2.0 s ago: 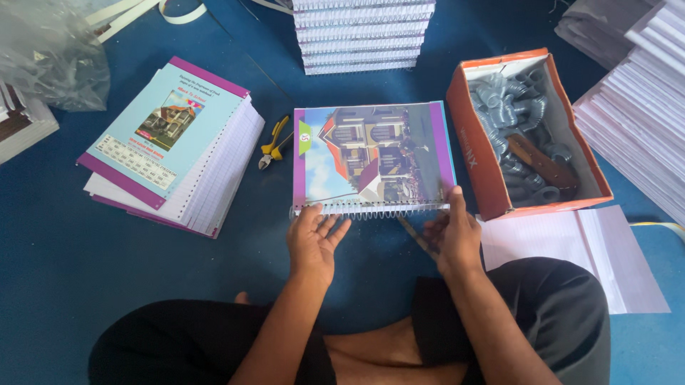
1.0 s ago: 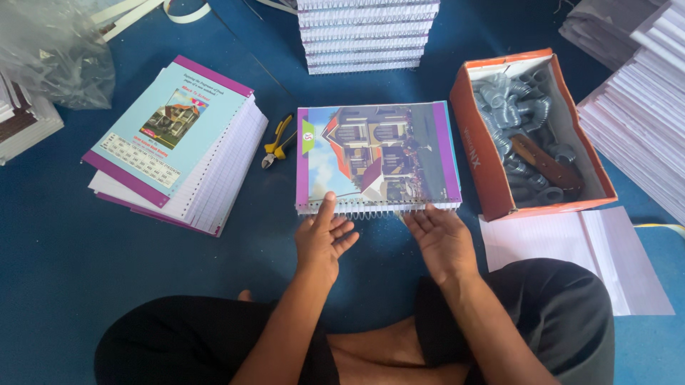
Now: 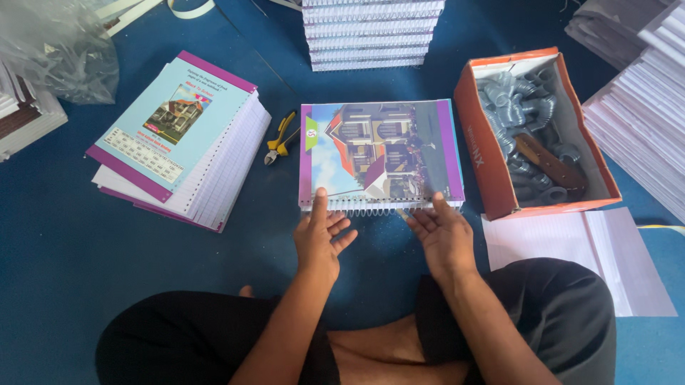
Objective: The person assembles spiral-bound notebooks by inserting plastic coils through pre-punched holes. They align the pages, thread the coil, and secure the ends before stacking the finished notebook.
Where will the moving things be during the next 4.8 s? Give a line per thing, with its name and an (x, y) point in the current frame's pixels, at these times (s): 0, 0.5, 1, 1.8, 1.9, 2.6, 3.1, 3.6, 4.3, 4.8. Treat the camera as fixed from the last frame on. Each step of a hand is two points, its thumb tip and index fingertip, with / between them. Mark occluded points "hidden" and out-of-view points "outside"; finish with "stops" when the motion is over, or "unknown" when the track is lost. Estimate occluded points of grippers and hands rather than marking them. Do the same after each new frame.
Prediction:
spiral-bound notebook with purple-edged cover: (379, 155) (379, 154) (386, 152) (398, 214) (397, 206) (386, 203) (386, 206) (391, 203) (382, 196) (381, 199)
left hand: (321, 192)/(335, 207) (301, 192)/(290, 187) (320, 197)/(310, 166) (305, 204)/(293, 183) (307, 203)/(295, 183) (328, 204)/(311, 183) (328, 208)/(309, 184) (314, 206)/(290, 171) (471, 193)/(483, 169) (480, 190)/(479, 173)
right hand: (442, 194)/(430, 201) (454, 215)/(469, 189) (463, 189)/(475, 168) (496, 203)/(510, 182) (490, 202)/(504, 183) (442, 202)/(452, 181) (444, 206)/(450, 184) (457, 199)/(463, 182) (479, 204)/(491, 170) (487, 193)/(481, 187)

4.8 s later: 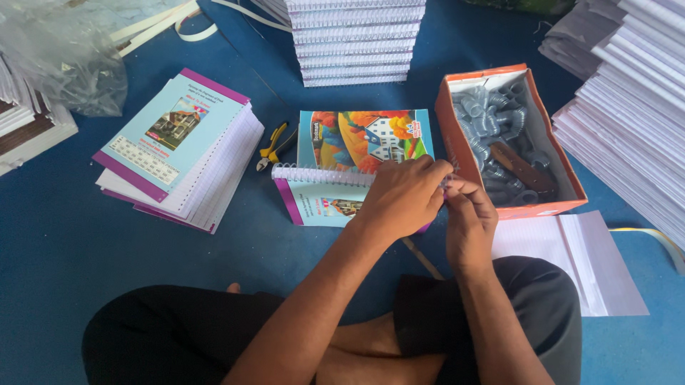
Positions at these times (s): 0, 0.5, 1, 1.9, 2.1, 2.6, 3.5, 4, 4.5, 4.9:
left hand: (444, 187)/(443, 172) (443, 190)/(445, 176) (441, 188)/(440, 177) (442, 185)/(452, 168) (442, 183)/(452, 168) (442, 189)/(449, 179) (437, 193)/(439, 166) (304, 192)/(261, 141) (309, 192)/(292, 175) (307, 197)/(292, 178)
right hand: (454, 192)/(448, 186) (453, 193)/(449, 193) (455, 191)/(452, 193) (460, 180)/(449, 176) (460, 178)/(448, 175) (461, 179)/(448, 174) (450, 194)/(444, 166) (425, 199)/(431, 179) (431, 196)/(444, 172) (417, 201)/(426, 178)

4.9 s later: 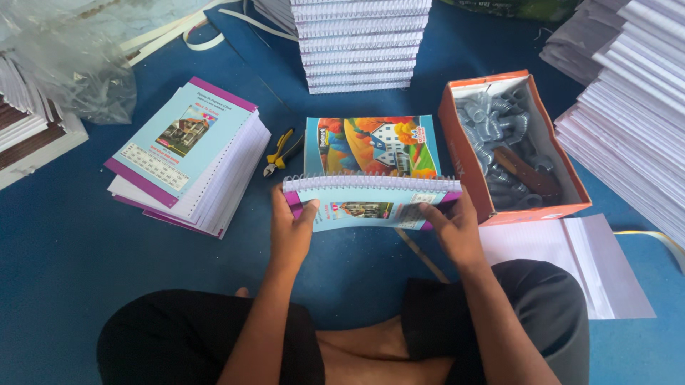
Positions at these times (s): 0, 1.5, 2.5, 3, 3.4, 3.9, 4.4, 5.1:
spiral-bound notebook with purple-edged cover: (370, 202) (303, 238) (339, 204) (362, 210) stops
left hand: (315, 203)/(299, 185) (283, 199)/(256, 181) (334, 192)/(371, 166) (371, 210)/(385, 177) (385, 202)/(384, 173) (443, 202)/(436, 187) (438, 199)/(438, 174) (441, 202)/(445, 183)
right hand: (423, 206)/(431, 184) (346, 313)/(356, 280) (404, 228)/(448, 180) (415, 213)/(428, 180) (439, 206)/(447, 175) (455, 198)/(447, 194) stops

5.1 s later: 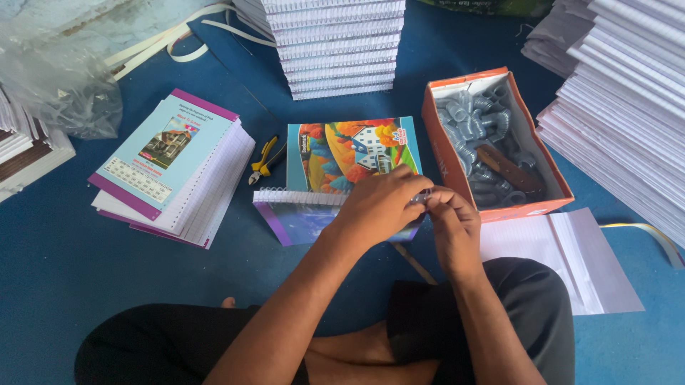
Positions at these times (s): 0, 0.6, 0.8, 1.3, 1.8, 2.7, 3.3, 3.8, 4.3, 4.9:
spiral-bound notebook with purple-edged cover: (341, 216) (340, 216) (340, 216) (339, 216) (341, 219) (341, 215) (342, 215) (344, 212) (352, 211) (357, 209)
left hand: (423, 206)/(427, 187) (424, 205)/(423, 188) (418, 204)/(421, 192) (420, 207)/(417, 205) (425, 201)/(420, 190) (426, 204)/(424, 182) (423, 203)/(416, 184) (302, 209)/(293, 176) (294, 213)/(289, 196) (301, 220)/(289, 202)
right hand: (436, 201)/(425, 197) (431, 206)/(425, 206) (430, 204)/(425, 204) (434, 201)/(427, 201) (443, 195)/(434, 194) (444, 192)/(436, 193) (432, 191)/(426, 190) (402, 212)/(407, 193) (402, 211)/(410, 193) (403, 219)/(411, 196)

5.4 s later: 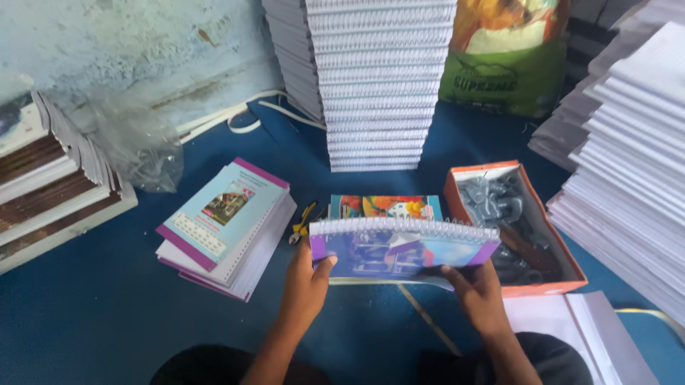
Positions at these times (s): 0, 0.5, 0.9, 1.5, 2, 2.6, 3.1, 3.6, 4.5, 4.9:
spiral-bound notebook with purple-edged cover: (401, 250) (395, 221) (397, 227) (398, 231) (400, 224) (396, 70) outside outside stops
left hand: (332, 257)/(324, 238) (339, 231)/(330, 211) (338, 247)/(332, 227) (337, 257)/(332, 239) (336, 250)/(331, 236) (310, 127)/(313, 115) outside outside outside outside
right hand: (447, 270)/(456, 250) (435, 238)/(442, 221) (442, 257)/(443, 241) (447, 264)/(443, 253) (451, 262)/(447, 248) (476, 130)/(468, 124) outside outside outside outside

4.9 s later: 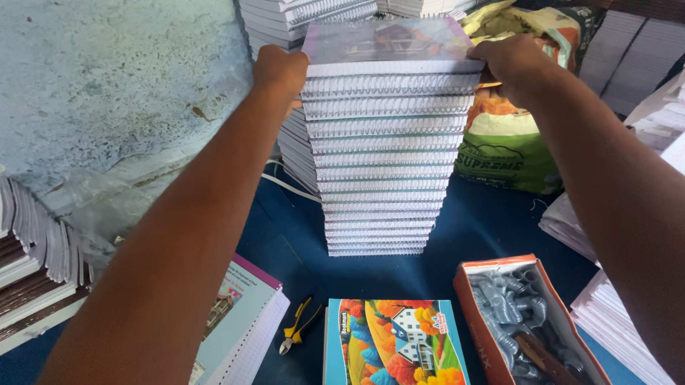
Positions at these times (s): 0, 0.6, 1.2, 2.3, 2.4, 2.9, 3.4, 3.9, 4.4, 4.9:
punched page set with light blue cover: (232, 315) (232, 315) (232, 315) (232, 315) (232, 315) (197, 329) (199, 337) (198, 334) (194, 334) (182, 324)
left hand: (305, 58)/(295, 62) (294, 82)/(300, 100) (339, 301)/(342, 298) (355, 376)/(356, 355) (328, 352)/(325, 326) (258, 347)/(226, 308) (255, 343)/(229, 309) (251, 338)/(232, 310) (242, 328)/(229, 316) (210, 308)/(198, 309)
right hand: (472, 65)/(472, 56) (507, 64)/(493, 70) (420, 284)/(415, 277) (393, 356)/(392, 343) (392, 358)/(391, 344) stops

